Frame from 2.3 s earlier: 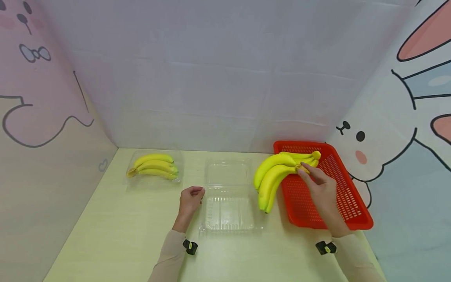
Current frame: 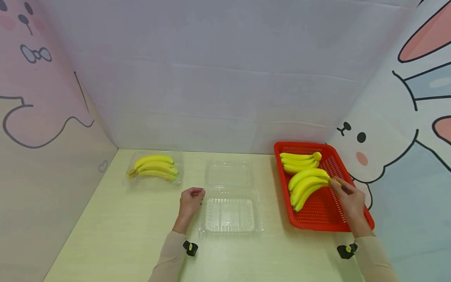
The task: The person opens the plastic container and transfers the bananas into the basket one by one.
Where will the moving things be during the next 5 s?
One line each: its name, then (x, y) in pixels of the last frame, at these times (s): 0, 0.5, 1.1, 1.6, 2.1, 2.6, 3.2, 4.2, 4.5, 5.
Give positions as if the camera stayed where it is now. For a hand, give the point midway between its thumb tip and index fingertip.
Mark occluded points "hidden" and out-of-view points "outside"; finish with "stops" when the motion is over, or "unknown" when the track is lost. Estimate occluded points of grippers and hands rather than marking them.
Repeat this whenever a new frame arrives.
right hand: (333, 179) (331, 183) (326, 186) (327, 186) (333, 186) (332, 186) (322, 188) (296, 200) (293, 201) (287, 205)

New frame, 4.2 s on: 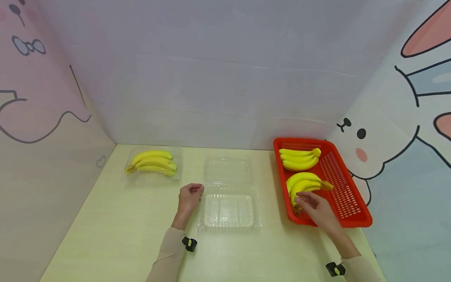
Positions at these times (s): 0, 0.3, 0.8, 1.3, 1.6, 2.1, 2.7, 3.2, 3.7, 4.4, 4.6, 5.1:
empty clear plastic clamshell container: (228, 194) (228, 194) (228, 194) (230, 193) (232, 192) (235, 190) (238, 188) (241, 186) (245, 185) stops
left hand: (202, 188) (202, 188) (202, 187) (204, 186) (206, 185) (209, 183) (212, 181) (216, 179) (221, 177) (221, 175) (218, 174) (211, 175)
right hand: (295, 196) (292, 198) (286, 201) stops

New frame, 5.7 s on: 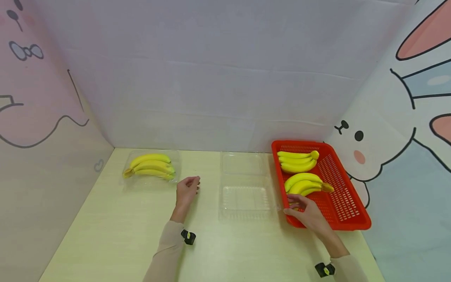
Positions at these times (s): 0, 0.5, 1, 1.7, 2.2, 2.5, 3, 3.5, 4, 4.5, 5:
clear plastic clamshell container with bananas: (151, 167) (151, 167) (151, 167) (151, 167) (151, 167) (151, 167) (151, 167) (151, 168) (152, 171) (153, 174) (154, 178)
left hand: (198, 178) (187, 178) (175, 178) (161, 180) (151, 183) (147, 184) (146, 184) (147, 185) (148, 189) (150, 194) (151, 198)

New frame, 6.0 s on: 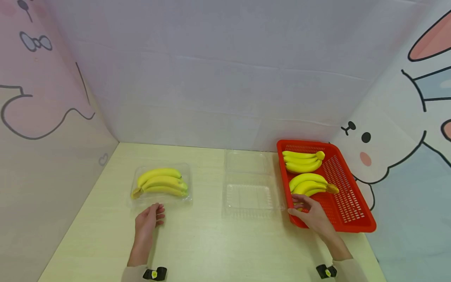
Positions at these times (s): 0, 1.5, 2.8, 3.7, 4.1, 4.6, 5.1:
clear plastic clamshell container with bananas: (161, 184) (168, 199) (172, 206) stops
left hand: (158, 205) (165, 222) (170, 231) (160, 234) (156, 235) (147, 236) (140, 236)
right hand: (288, 202) (288, 202) (288, 202) (284, 201) (272, 203) (258, 210) (243, 215)

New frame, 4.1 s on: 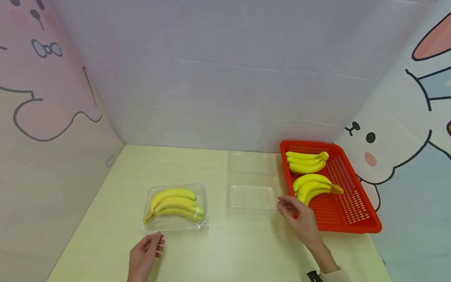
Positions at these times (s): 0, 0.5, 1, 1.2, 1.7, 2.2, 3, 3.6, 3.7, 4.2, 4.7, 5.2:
left hand: (159, 235) (151, 236) (144, 236) (140, 236) (136, 235) (134, 234) (131, 230) (134, 227) (136, 227) (140, 226) stops
right hand: (277, 204) (262, 210) (247, 215) (242, 216) (232, 217) (223, 218) (211, 220) (207, 220) (207, 220) (204, 222) stops

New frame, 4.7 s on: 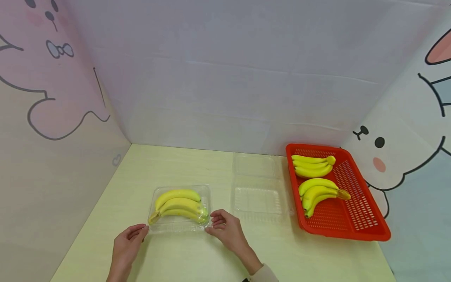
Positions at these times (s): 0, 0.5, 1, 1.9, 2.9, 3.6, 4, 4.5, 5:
left hand: (145, 226) (145, 227) (146, 227) (146, 226) (142, 216) (143, 210) (145, 205) (148, 199) (150, 194)
right hand: (207, 224) (207, 225) (208, 223) (208, 225) (209, 222) (208, 218) (207, 217) (207, 215) (207, 210)

